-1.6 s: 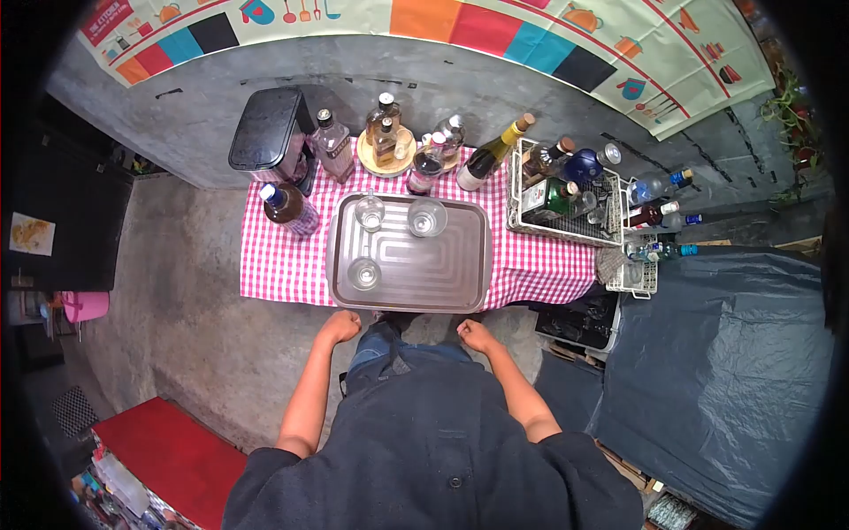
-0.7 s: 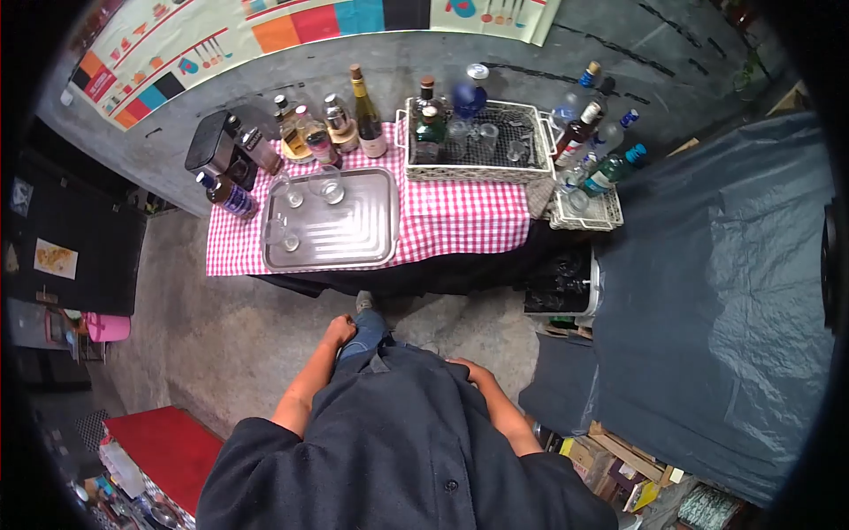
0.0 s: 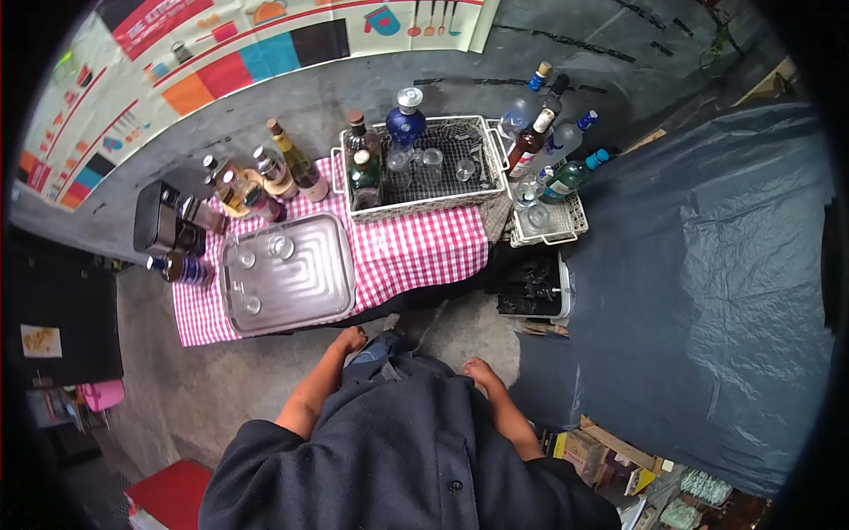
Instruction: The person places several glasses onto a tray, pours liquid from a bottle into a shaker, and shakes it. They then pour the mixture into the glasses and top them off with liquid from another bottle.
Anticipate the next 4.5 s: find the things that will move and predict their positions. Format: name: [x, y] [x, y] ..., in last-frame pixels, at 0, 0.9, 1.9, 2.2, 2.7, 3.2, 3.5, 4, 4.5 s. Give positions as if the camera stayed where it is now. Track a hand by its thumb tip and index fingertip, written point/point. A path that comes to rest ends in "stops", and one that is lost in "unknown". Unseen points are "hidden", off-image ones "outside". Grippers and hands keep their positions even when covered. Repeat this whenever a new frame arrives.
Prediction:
large clear tumbler glass: [535, 219] [535, 219] [534, 219] [540, 217] [564, 217] [533, 234] [460, 282] [358, 336] [315, 318]
left hand: [365, 337]/[362, 337] [458, 268]/[455, 269] [528, 253]/[522, 235] [526, 258]/[523, 241] [515, 271]/[504, 262] [503, 284]/[480, 257] [458, 321]/[426, 273] [373, 368]/[322, 319] [326, 337]/[281, 303]
right hand: [461, 365]/[459, 365] [539, 266]/[538, 253] [534, 233]/[538, 203] [540, 228]/[543, 204] [559, 230]/[567, 205] [556, 236]/[544, 218] [491, 272]/[462, 268] [389, 315]/[358, 324] [344, 317]/[332, 291]

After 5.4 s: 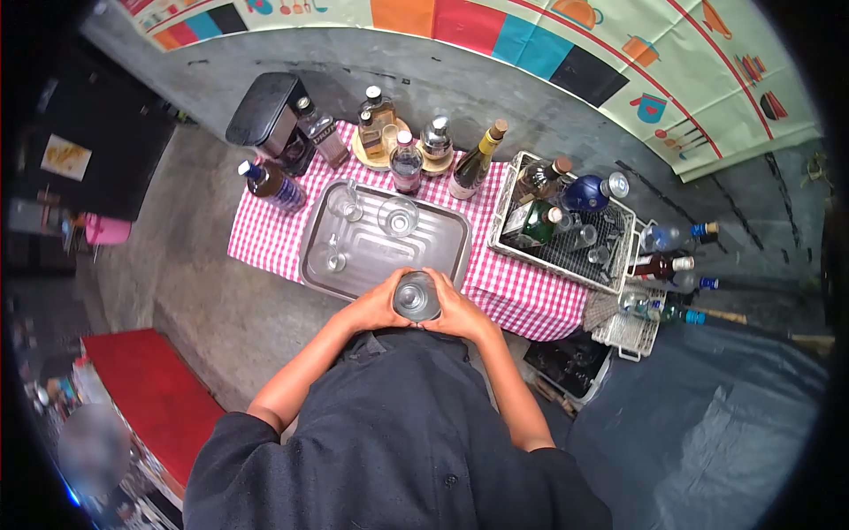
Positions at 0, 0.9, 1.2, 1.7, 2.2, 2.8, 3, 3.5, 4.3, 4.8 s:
large clear tumbler glass: [417, 297] [385, 278] stops
left hand: [414, 326]/[416, 270] [325, 285]/[326, 238] [326, 285]/[326, 239] [325, 275]/[333, 255] [345, 310]/[351, 306] [404, 350]/[400, 343] [419, 351]/[414, 347] [447, 338]/[443, 330] [555, 286]/[557, 270] [547, 298]/[551, 261]
right hand: [421, 325]/[427, 267] [375, 301]/[397, 259] [371, 300]/[398, 258] [391, 304]/[417, 279] [421, 369]/[432, 359] [466, 377]/[470, 372] [474, 380]/[475, 375] [507, 363]/[506, 355] [601, 263]/[617, 240] [585, 248]/[596, 224]

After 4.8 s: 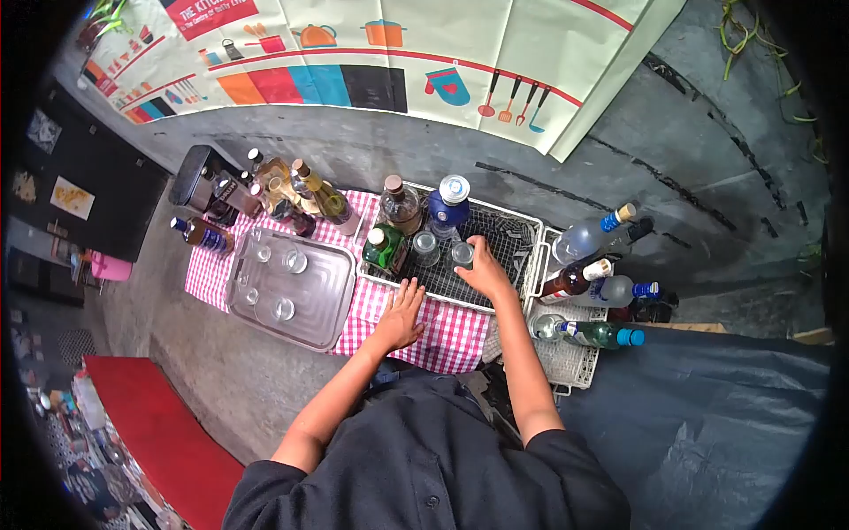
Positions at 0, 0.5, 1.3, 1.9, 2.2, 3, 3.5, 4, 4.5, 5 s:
clear glass mug with handle: [460, 254] [461, 255] [474, 290] [430, 342] [389, 331] [285, 327] [304, 306] [319, 298] [312, 308] [312, 291]
left hand: [422, 326]/[421, 286] [423, 327]/[422, 286] [421, 322]/[420, 288] [415, 369]/[415, 317] [381, 358]/[379, 313] [271, 341]/[287, 308] [270, 315]/[272, 276] [267, 329]/[266, 287] stops
right hand: [457, 268]/[471, 240] [458, 268]/[453, 243] [487, 304]/[497, 278] [463, 336]/[436, 332] [422, 325]/[390, 338] [287, 347]/[286, 296] [292, 322]/[312, 289] [308, 312]/[325, 282] [306, 327]/[308, 286] [304, 309]/[305, 275]

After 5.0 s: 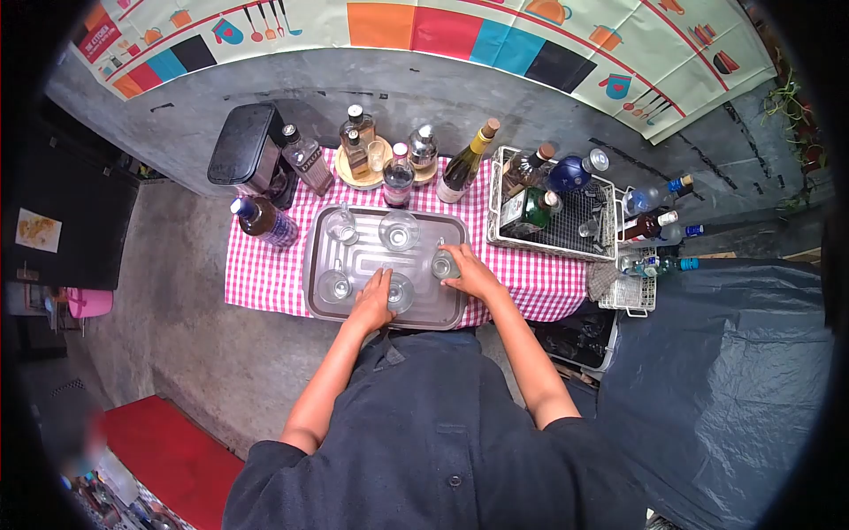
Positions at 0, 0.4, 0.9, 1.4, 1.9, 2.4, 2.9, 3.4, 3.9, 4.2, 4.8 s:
clear glass mug with handle: [446, 264] [445, 239] stops
clear glass mug with handle: [546, 208] [546, 208] [546, 208] [546, 208] [546, 208] [546, 208] [546, 208] [546, 208] [546, 207] [558, 218] [567, 230]
right hand: [445, 285]/[441, 247] [437, 261]/[444, 221] [437, 251]/[445, 212] [439, 256]/[448, 218] [454, 257]/[467, 226] [503, 319]/[504, 304] [562, 266]/[564, 247] [568, 226]/[569, 201] [547, 221]/[549, 188] [557, 228]/[561, 205] [574, 244]/[584, 228]

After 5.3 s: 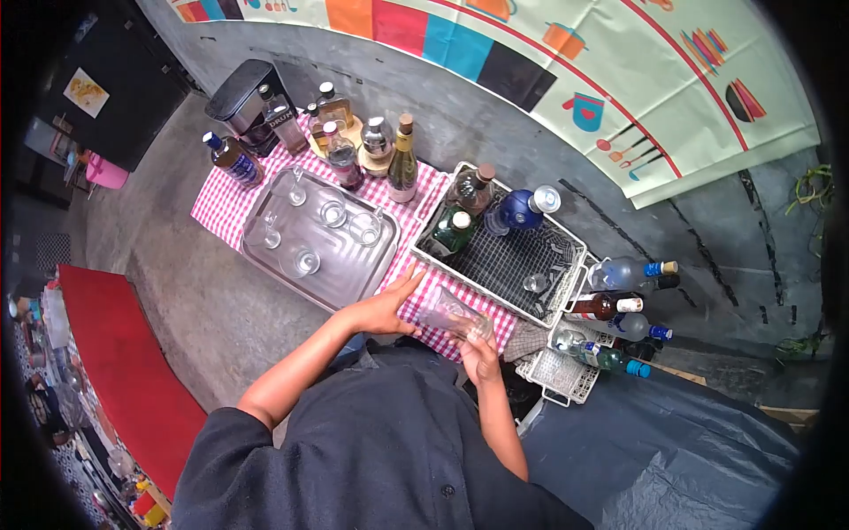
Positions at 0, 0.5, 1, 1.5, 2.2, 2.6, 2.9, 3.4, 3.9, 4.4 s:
clear glass mug with handle: [454, 315] [363, 293] [332, 278] [324, 276] [347, 273] [347, 275] [338, 276] [342, 281] stops
left hand: [416, 334]/[425, 268] [349, 317]/[361, 274] [310, 292]/[333, 261] [304, 289]/[327, 256] [303, 266]/[318, 233] [292, 273]/[304, 237] [291, 278]/[308, 238] [294, 281]/[308, 236] [291, 280]/[308, 238] [291, 271]/[301, 233]
right hand: [473, 336]/[471, 311] [392, 308]/[371, 292] [351, 300]/[357, 279] [314, 298]/[341, 253] [334, 286]/[359, 259] [334, 286]/[362, 262] [333, 299]/[343, 252] [325, 295]/[357, 270] [324, 299]/[354, 271] [328, 303]/[357, 274]

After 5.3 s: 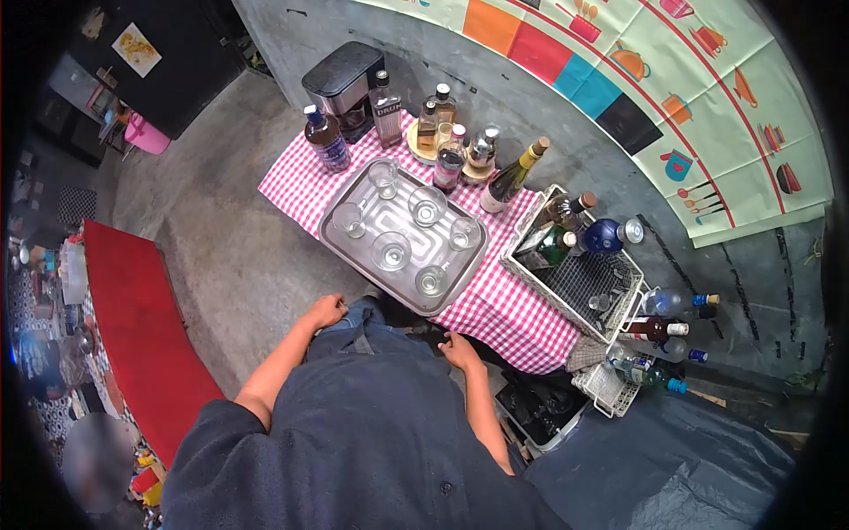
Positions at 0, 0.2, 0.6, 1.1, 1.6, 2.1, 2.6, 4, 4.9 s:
left hand: [346, 310]/[343, 303] [342, 300]/[338, 294] [316, 258]/[316, 257] [297, 223]/[297, 226] [322, 209]/[327, 212] [396, 221]/[400, 221] [401, 232]/[403, 230] [388, 204]/[395, 195] [385, 219]/[392, 205]
right hand: [439, 345]/[447, 335] [438, 343]/[447, 334] [401, 327]/[413, 318] [346, 298]/[363, 296] [358, 287]/[375, 281] [415, 292]/[425, 282] [439, 281]/[446, 267] [513, 160]/[535, 152] [513, 173]/[515, 173]

